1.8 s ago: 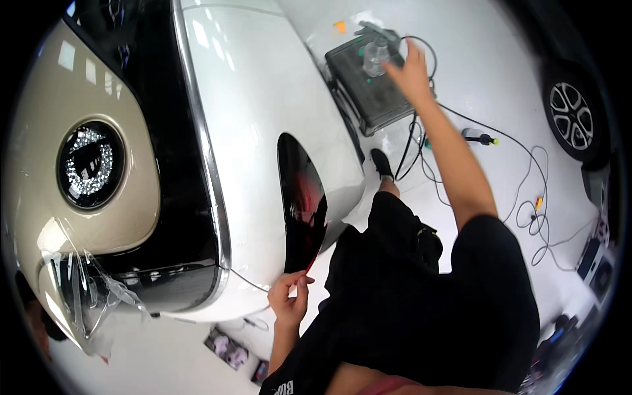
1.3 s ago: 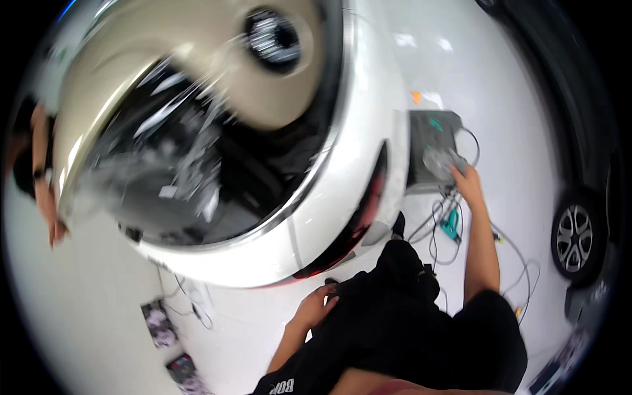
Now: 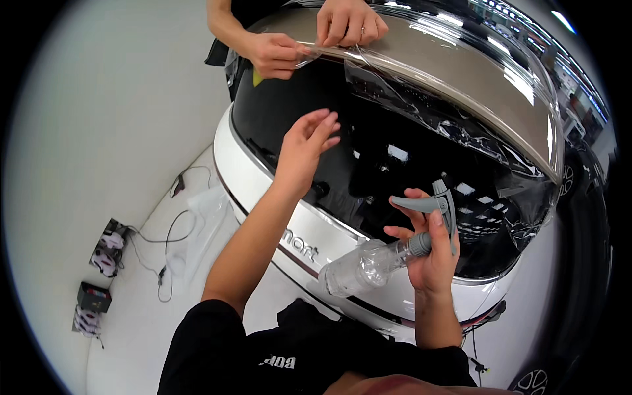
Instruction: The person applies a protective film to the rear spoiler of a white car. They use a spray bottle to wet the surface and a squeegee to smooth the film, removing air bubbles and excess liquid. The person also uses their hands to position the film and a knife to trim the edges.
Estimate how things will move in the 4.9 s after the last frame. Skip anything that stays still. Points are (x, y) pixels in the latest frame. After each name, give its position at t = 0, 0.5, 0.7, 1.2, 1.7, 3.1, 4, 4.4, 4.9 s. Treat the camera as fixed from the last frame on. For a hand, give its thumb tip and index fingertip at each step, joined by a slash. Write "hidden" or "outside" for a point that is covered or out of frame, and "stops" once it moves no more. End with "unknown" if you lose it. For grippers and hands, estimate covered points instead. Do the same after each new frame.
clear spray bottle with grey trigger: (380, 260) (338, 187) (335, 188) (335, 195) (328, 189) hidden (354, 183) (350, 164) (350, 159)
clear protective film: (420, 94) (402, 78) (399, 59) (380, 53) (388, 65) (414, 82) (409, 74) (409, 78) (407, 81)
left hand: (328, 116)/(330, 113) (377, 71)/(390, 74) (379, 52)/(402, 56) (386, 33)/(402, 65) (365, 70)/(390, 71) (383, 68)/(401, 80) (365, 64)/(387, 65) stops
right hand: (439, 209)/(420, 188) (379, 140)/(381, 135) (381, 138)/(385, 132) (388, 139)/(398, 129) (371, 128)/(371, 122) (344, 350)/(348, 349) (387, 128)/(386, 130) (398, 104)/(388, 110) (394, 100)/(380, 110)

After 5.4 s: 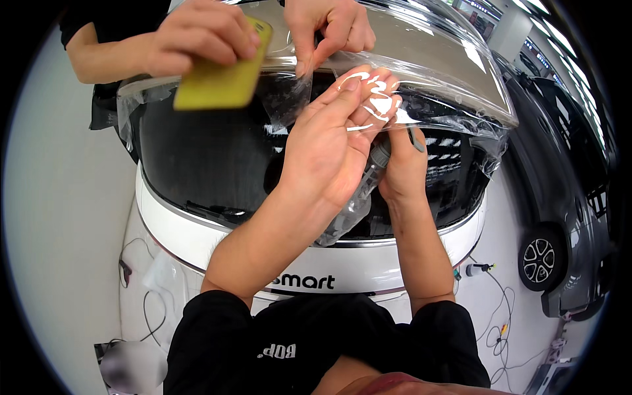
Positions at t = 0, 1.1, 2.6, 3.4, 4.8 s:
clear protective film: (390, 87) (380, 76) (353, 68) (367, 88) (361, 93)
left hand: (350, 79)/(370, 71) (330, 75)/(340, 71) (331, 79)/(350, 80) (328, 81)/(345, 83) (334, 85)/(342, 88)
right hand: (391, 104)/(372, 112) (375, 338)/(377, 333) (361, 102)/(359, 83) (418, 105)/(418, 85) (416, 132)/(403, 103)

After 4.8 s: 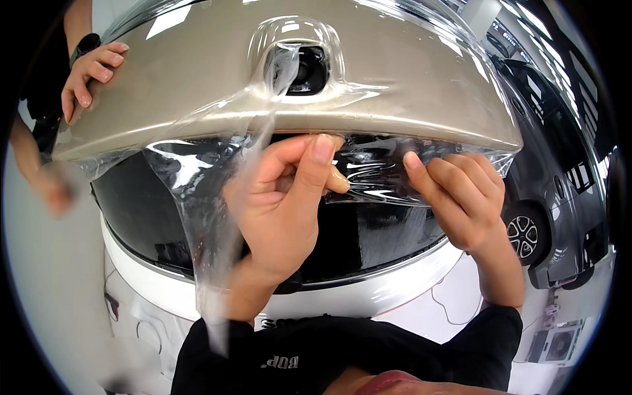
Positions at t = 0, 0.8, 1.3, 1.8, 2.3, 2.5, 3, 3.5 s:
clear protective film: (360, 143) (351, 146) (356, 136) (363, 142) (354, 136) (344, 130) (346, 130) (362, 134)
left hand: (324, 141)/(333, 138) (297, 146)/(319, 142) (310, 138)/(327, 128) (334, 131)/(346, 138) (332, 147)/(355, 156) (327, 144)/(346, 148) (330, 138)/(340, 140) (343, 116)/(340, 125)
right hand: (428, 186)/(418, 155) (418, 199)/(407, 170) (422, 188)/(400, 156) (424, 192)/(405, 162) (403, 137)/(347, 118) (385, 135)/(326, 116) (377, 198)/(360, 129) (361, 162)/(370, 139)

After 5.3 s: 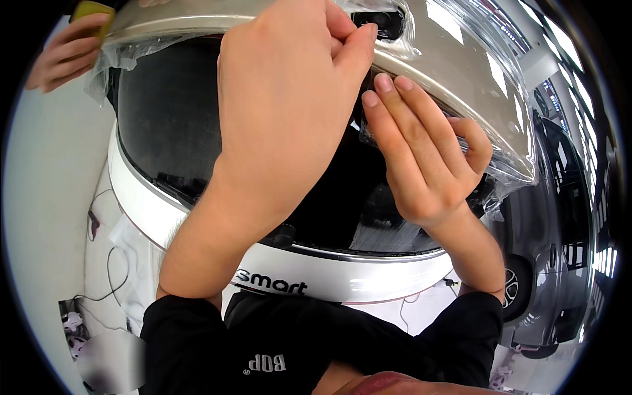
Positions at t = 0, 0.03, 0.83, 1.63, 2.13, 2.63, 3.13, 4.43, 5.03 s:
green squeegee: hidden hidden hidden hidden hidden hidden (378, 342) (433, 50) (459, 80)
clear protective film: (385, 61) (385, 60) (407, 96) (395, 84) stops
left hand: (368, 45)/(352, 45) (366, 47)/(351, 47) (352, 95)/(380, 72) (341, 93)/(377, 68) (341, 145)/(377, 140) (315, 218)/(336, 216) (295, 209)/(309, 205) (286, 222)/(302, 215) (284, 219)/(299, 215)
right hand: (388, 116)/(386, 108) (389, 116)/(386, 108) (383, 148)/(382, 127) (334, 334)/(333, 337) (332, 335)/(331, 338) (323, 342)/(323, 345) (381, 347)/(388, 344) (437, 82)/(423, 45) (471, 99)/(461, 64)

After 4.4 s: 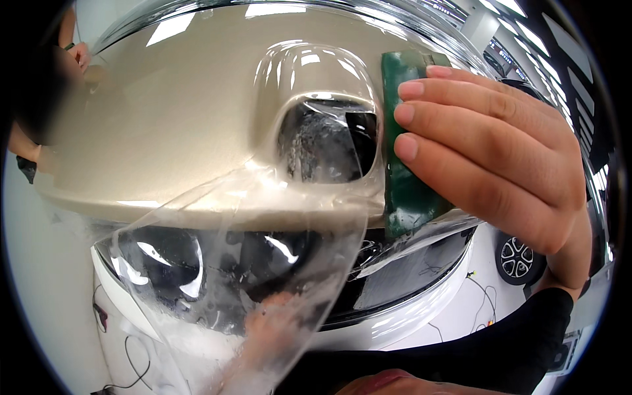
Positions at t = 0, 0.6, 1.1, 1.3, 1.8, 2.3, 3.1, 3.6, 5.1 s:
green squeegee: (413, 143) (452, 168) (406, 182) (393, 197) (470, 172) (397, 171) (420, 183) (453, 200) (404, 225)
clear protective film: (360, 212) (360, 212) (360, 212) (360, 212) (360, 212) (360, 212) (360, 212) (360, 212) (351, 194)
left hand: (287, 311)/(301, 304) (285, 308)/(298, 303) (287, 310)/(300, 306) (290, 309)/(301, 305) (286, 308)/(297, 304) (281, 311)/(296, 308) (288, 307)/(299, 303) (287, 306)/(298, 302) (369, 251)/(356, 220)
right hand: (423, 189)/(398, 148) (468, 186)/(455, 149) (408, 207)/(399, 170) (414, 215)/(400, 171) (485, 173)/(487, 134) (417, 193)/(421, 140) (460, 180)/(418, 143) (475, 190)/(449, 152) (441, 216)/(414, 197)

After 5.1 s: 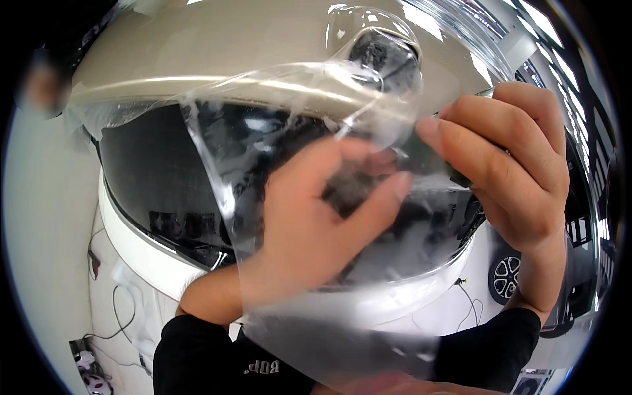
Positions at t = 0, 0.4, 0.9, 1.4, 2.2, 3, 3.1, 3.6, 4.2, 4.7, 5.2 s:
green squeegee: (427, 156) (402, 121) (462, 166) (388, 200) (332, 331) (319, 324) (339, 328) (567, 167) (535, 182) (490, 146) (537, 134)
clear protective film: (385, 128) (371, 124) (383, 134) (386, 127) (390, 115) (390, 115) (390, 115) (390, 115) (405, 138) (415, 137) (407, 128)
left hand: (391, 185)/(383, 156) (372, 168)/(371, 164) (376, 155)/(371, 149) (370, 149)/(369, 140) (337, 340)/(347, 333) (323, 280)/(340, 302) (343, 287)/(362, 307) (426, 243)/(421, 202) (477, 183)/(472, 178) (472, 191)/(472, 190) (461, 184)/(460, 182)
right hand: (455, 162)/(439, 125) (428, 136)/(415, 83) (465, 140)/(473, 137) (392, 217)/(416, 201) (337, 361)/(334, 363) (347, 357)/(345, 359) (375, 353)/(368, 352) (565, 179)/(570, 147) (537, 184)/(535, 165) (494, 173)/(473, 154) (532, 163)/(530, 143)

